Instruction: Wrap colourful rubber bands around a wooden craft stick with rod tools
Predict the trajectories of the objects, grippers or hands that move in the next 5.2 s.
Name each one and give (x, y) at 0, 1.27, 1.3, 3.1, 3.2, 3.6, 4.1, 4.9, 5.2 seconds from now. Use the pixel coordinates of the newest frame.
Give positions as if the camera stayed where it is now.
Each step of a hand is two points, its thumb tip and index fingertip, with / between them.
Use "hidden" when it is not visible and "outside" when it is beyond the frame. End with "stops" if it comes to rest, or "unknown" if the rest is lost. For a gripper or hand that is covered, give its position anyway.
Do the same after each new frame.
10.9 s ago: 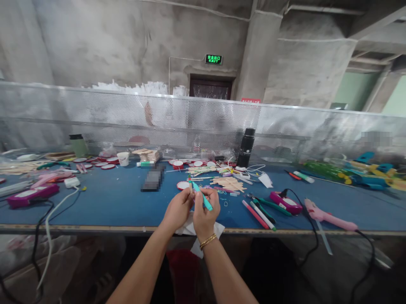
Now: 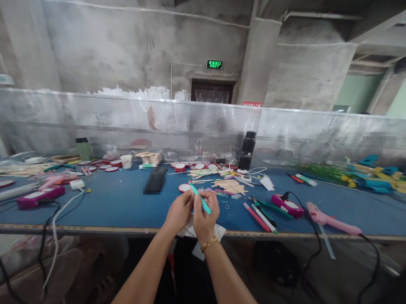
teal marker pen: (201, 200) (203, 200) (202, 200) (210, 199) stops
wooden craft stick with red and green tip: (192, 190) (192, 190) (192, 190) (200, 191) (203, 189) (201, 190) stops
right hand: (199, 196)/(197, 197) (200, 195)/(198, 197) (200, 195)/(198, 197) (200, 190)/(203, 190) (202, 190)/(206, 190) (200, 192)/(202, 191) (200, 193)/(200, 193) stops

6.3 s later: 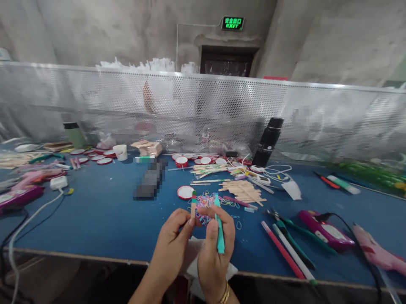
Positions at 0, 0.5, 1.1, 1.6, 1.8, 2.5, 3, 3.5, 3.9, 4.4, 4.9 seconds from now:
teal marker pen: (219, 225) (215, 228) (209, 244) (210, 243) (209, 241) (212, 240) (210, 239) (212, 242) (212, 233) stops
left hand: (197, 217)/(197, 230) (199, 219)/(197, 225) (201, 224)/(202, 227) (202, 225)/(201, 230) (201, 225)/(200, 230) (199, 224)/(198, 232) stops
right hand: (214, 220)/(211, 208) (210, 220)/(210, 211) (204, 227)/(201, 235) (204, 226)/(201, 232) (204, 225)/(201, 232) (205, 225)/(203, 229) (205, 226)/(202, 229) (205, 224)/(204, 225) (205, 223)/(205, 221) (208, 225)/(207, 226) (208, 224)/(206, 226)

